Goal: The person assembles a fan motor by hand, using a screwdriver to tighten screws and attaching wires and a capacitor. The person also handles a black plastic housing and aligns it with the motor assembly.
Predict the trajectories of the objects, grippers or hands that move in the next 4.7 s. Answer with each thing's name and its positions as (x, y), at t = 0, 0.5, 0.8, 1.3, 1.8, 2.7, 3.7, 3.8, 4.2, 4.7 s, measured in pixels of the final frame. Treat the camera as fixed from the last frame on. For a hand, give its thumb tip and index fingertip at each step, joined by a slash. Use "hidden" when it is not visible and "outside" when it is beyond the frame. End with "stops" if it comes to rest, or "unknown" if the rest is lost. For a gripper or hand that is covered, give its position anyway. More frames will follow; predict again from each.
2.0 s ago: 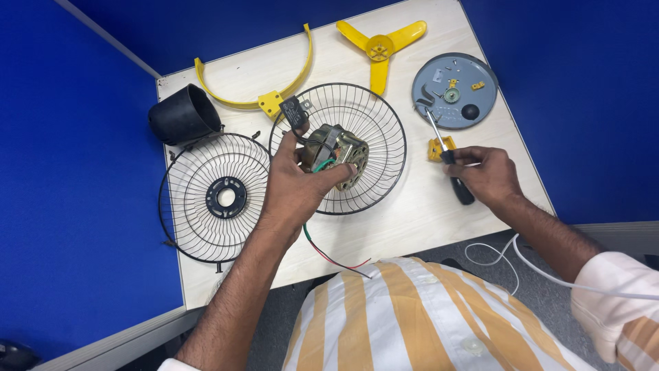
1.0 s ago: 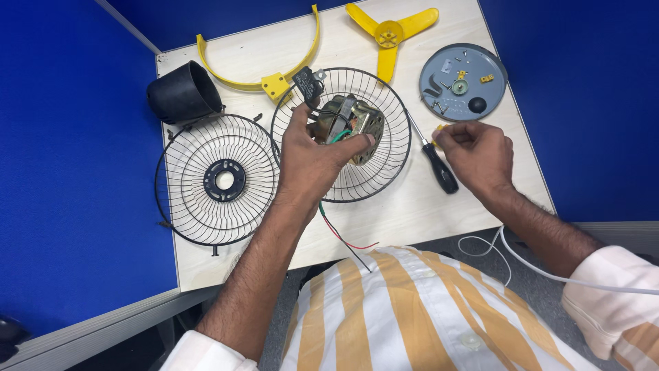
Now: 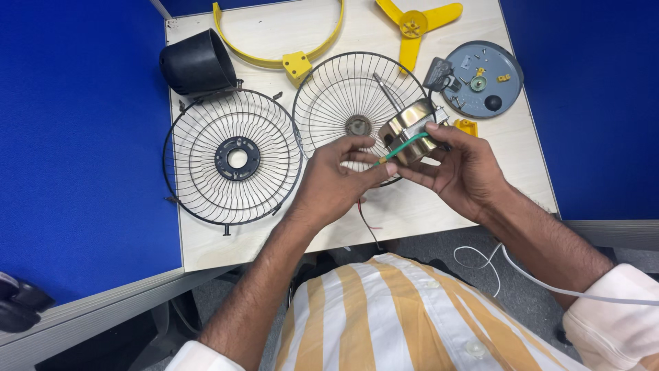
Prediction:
metal fan motor with wires and capacitor: (412, 132) (442, 116) (452, 111) (452, 105) (442, 113) (445, 115) (441, 105) (447, 96) (455, 79) (419, 97)
black plastic motor housing: (198, 64) (198, 64) (198, 64) (198, 64) (198, 64) (208, 75) (289, 48) (298, 54) (312, 80) (308, 114)
left hand: (390, 172)/(370, 143) (332, 164)/(334, 157) (296, 120)/(298, 120) (290, 103)/(294, 99) (290, 106)/(292, 102) (235, 96)/(164, 63) (268, 80)/(235, 63) (276, 87)/(248, 65) (291, 102)/(282, 100) (283, 131)/(265, 128)
right hand: (433, 126)/(412, 129) (456, 117)/(434, 112) (465, 111)/(443, 108) (468, 103)/(440, 101) (461, 114)/(439, 113) (466, 114)/(441, 116) (467, 103)/(443, 104) (477, 92)/(446, 94) (487, 72)/(440, 80) (446, 91)/(400, 94)

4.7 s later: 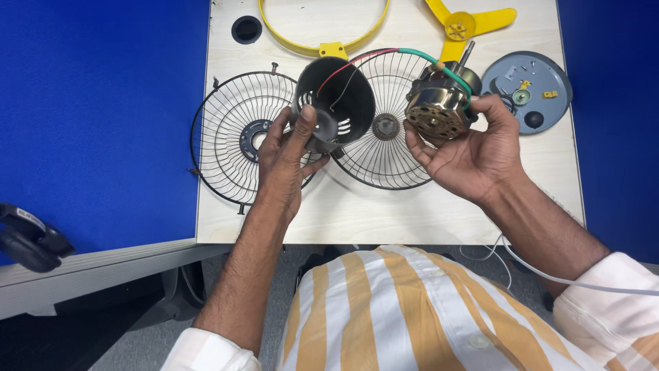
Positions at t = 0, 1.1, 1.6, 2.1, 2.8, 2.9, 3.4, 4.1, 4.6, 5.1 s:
metal fan motor with wires and capacitor: (443, 101) (457, 92) (458, 94) (458, 90) (475, 83) (466, 87) (477, 78) (483, 72) (505, 60) (510, 59)
black plastic motor housing: (333, 104) (371, 125) (374, 126) (368, 124) (368, 117) (369, 117) (376, 103) (377, 93) (380, 89) (397, 99)
left hand: (307, 119)/(288, 116) (326, 108)/(332, 120) (329, 109)/(334, 120) (320, 106)/(332, 120) (317, 100)/(334, 112) (319, 101)/(336, 110) (334, 102)/(349, 93) (335, 99)/(345, 102) (333, 103)/(347, 97) (363, 116)/(365, 112)
right hand: (470, 97)/(424, 96) (496, 88)/(437, 91) (502, 85)/(450, 84) (487, 100)/(456, 86) (528, 91)/(453, 78) (505, 100)/(453, 79) (474, 113)/(467, 84) (510, 86)/(476, 59) (485, 118)/(489, 57) (491, 107)/(489, 64)

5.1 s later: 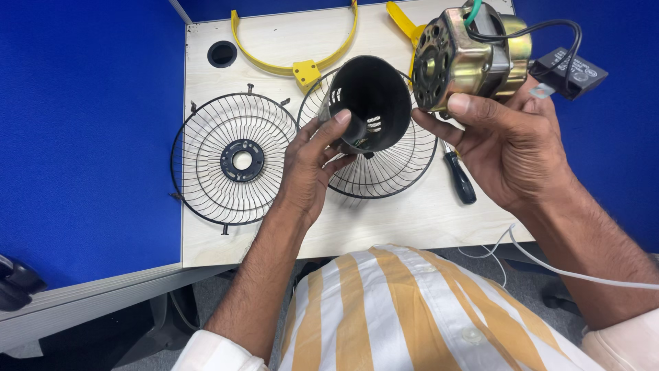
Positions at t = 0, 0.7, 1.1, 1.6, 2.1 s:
metal fan motor with wires and capacitor: (471, 59) (479, 61) (470, 66) (465, 73) (460, 79)
black plastic motor housing: (366, 104) (369, 97) (362, 95) (357, 94) (356, 91)
left hand: (337, 122)/(344, 117) (355, 145)/(318, 90) (345, 130)/(330, 99) (349, 126)/(324, 110) (336, 123)/(326, 109)
right hand: (456, 106)/(453, 64) (474, 88)/(461, 64) (474, 91)/(457, 61) (500, 93)/(449, 72) (487, 92)/(442, 67)

